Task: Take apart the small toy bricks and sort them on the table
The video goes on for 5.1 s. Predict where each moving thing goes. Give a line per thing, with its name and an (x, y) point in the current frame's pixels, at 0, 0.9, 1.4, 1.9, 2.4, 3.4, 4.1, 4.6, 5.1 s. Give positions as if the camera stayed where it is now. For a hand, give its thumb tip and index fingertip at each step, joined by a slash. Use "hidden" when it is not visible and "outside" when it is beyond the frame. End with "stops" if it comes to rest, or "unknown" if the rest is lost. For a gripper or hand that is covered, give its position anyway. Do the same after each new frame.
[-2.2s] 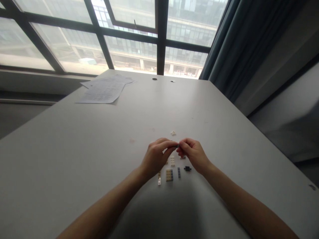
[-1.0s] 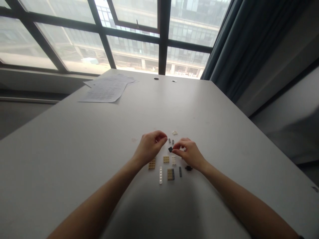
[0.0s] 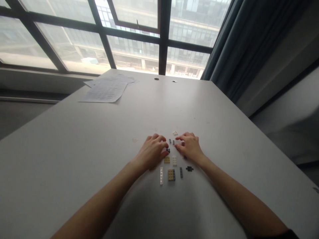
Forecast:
tiny gray plate: (170, 141) (172, 136) (163, 131) (170, 139) (171, 143) (173, 150) stops
tiny gray plate: (174, 142) (175, 135) (176, 135) (176, 140) (176, 149) stops
small cream angled piece: (175, 133) (175, 133) (175, 133) (175, 133) (175, 133) (175, 133) (175, 133) (175, 133) (169, 142)
left hand: (168, 151)/(168, 150) (172, 136)/(173, 135) (161, 130)/(164, 129) (172, 142)/(172, 138) (172, 151)/(174, 149) (173, 151)/(175, 149) (156, 127)/(155, 125) (146, 133)/(146, 130) (167, 145)/(167, 140)
right hand: (176, 144)/(175, 140) (175, 137)/(174, 136) (180, 132)/(177, 137) (175, 144)/(175, 142) (177, 152)/(176, 149) (178, 151)/(175, 149) (185, 135)/(183, 133) (176, 134)/(174, 132) (172, 141)/(174, 142)

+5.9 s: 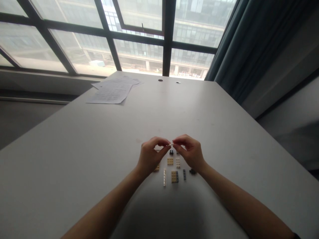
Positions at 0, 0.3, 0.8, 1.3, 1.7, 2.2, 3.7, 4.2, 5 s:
left hand: (170, 145)/(169, 145) (168, 145)/(168, 147) (167, 146)/(169, 148) (161, 142)/(164, 140) (162, 142)/(164, 140) (164, 143)/(166, 141) (172, 149)/(173, 149) stops
right hand: (174, 146)/(174, 142) (172, 148)/(172, 145) (170, 150)/(171, 149) (171, 146)/(171, 148) (182, 145)/(179, 146) (191, 147)/(187, 143) (184, 147)/(182, 145) (195, 175)/(191, 167) (193, 173)/(191, 169)

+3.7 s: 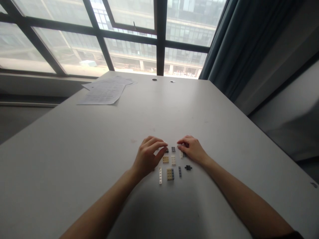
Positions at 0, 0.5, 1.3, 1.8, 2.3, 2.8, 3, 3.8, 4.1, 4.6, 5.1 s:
small cream angled piece: (165, 144) (165, 144) (165, 144) (165, 144) (166, 145) (190, 137) (191, 137) (197, 136) stops
small white brick: (179, 146) (179, 146) (179, 146) (179, 146) (179, 145) (190, 141) (194, 140) (205, 136) stops
white and gray plate: (183, 154) (183, 154) (183, 154) (183, 154) (183, 154) (183, 154) (183, 154) (183, 154) (183, 151) (203, 142) (205, 142)
left hand: (166, 148)/(168, 147) (166, 148)/(168, 147) (166, 148)/(168, 147) (162, 144)/(164, 143) (161, 148)/(168, 147) (189, 140)/(191, 141) (197, 138)/(197, 142) (173, 156)/(177, 152) (178, 157)/(177, 155) (198, 152)/(194, 151) (202, 149)/(199, 146)
right hand: (179, 146)/(177, 143) (190, 172)/(186, 164) (188, 170)/(186, 166) (187, 168)/(184, 164) (179, 145)/(176, 144) (202, 133)/(199, 134) (206, 134)/(203, 134) (191, 157)/(182, 156) (186, 160)/(180, 159) (206, 149)/(200, 146) (208, 147)/(202, 144)

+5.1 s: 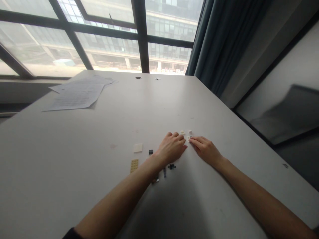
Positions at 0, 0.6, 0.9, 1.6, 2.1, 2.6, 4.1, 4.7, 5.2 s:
white studded plate: (158, 162) (158, 162) (158, 162) (158, 162) (158, 162) (159, 162) (189, 140) stops
left hand: (187, 146)/(185, 144) (130, 147)/(135, 144) (129, 152)/(135, 148) (135, 155)/(140, 150) (139, 159)/(143, 152) (137, 156)/(140, 150) (133, 155)/(136, 150) (133, 155)/(137, 150) (136, 159)/(140, 150)
right hand: (194, 144)/(188, 141) (181, 150)/(174, 149) (177, 153)/(170, 152) (189, 149)/(181, 147) (167, 167)/(159, 168) (167, 164)/(158, 163) (196, 139)/(188, 138) (196, 140)/(188, 140) (170, 155)/(160, 154)

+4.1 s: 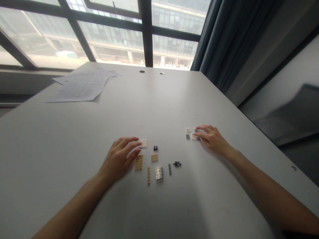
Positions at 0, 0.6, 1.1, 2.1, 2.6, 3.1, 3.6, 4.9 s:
white square tile: (143, 143) (143, 143) (143, 144) (180, 132) stops
black axle brick: (177, 164) (177, 164) (177, 164) (177, 164) (177, 164) (185, 160) (205, 149) (206, 150)
small tan plate: (155, 158) (155, 158) (155, 158) (155, 158) (155, 158) (160, 156) (189, 144) (189, 148)
left hand: (138, 150)/(141, 145) (139, 150)/(142, 145) (142, 155)/(145, 146) (185, 139)/(182, 139) (156, 158)/(158, 150) (161, 155)/(161, 157) (190, 147)/(187, 151) (159, 180)/(159, 165)
right hand: (202, 136)/(193, 136) (202, 138)/(194, 137) (175, 152)/(165, 150) (194, 149)/(187, 145) (177, 167)/(173, 163) (186, 161)/(183, 161) (205, 150)/(202, 149) (170, 173)/(167, 166)

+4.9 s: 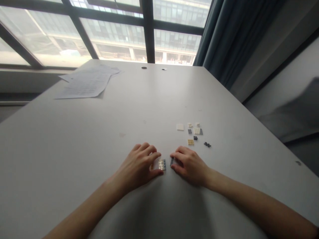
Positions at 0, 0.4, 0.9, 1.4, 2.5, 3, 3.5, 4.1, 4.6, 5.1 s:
narrow gray strip: (172, 161) (199, 135) (202, 131) stops
tan and gray plate: (162, 165) (162, 165) (162, 165) (162, 165) (205, 156) stops
long narrow tan strip: (153, 166) (153, 166) (153, 166) (153, 166) (189, 158) (189, 158) (188, 158) (196, 155) stops
large tan plate: (143, 155) (143, 155) (143, 155) (143, 155) (143, 155) (143, 155) (146, 154) (191, 154) stops
left hand: (162, 171)/(162, 158) (161, 165)/(160, 153) (160, 167)/(160, 154) (149, 176)/(149, 157) (189, 165)/(187, 149) (146, 164)/(145, 147) (148, 161)/(148, 149) (196, 164)/(192, 151) (197, 166)/(195, 146) (93, 196)/(93, 143)
right hand: (172, 166)/(169, 159) (199, 139)/(195, 134) (204, 133)/(200, 128) (173, 170)/(169, 153) (206, 160)/(203, 152) (204, 161)/(201, 153) (188, 163)/(187, 152) (194, 162)/(193, 149) (196, 159)/(194, 146) (283, 144)/(250, 111)

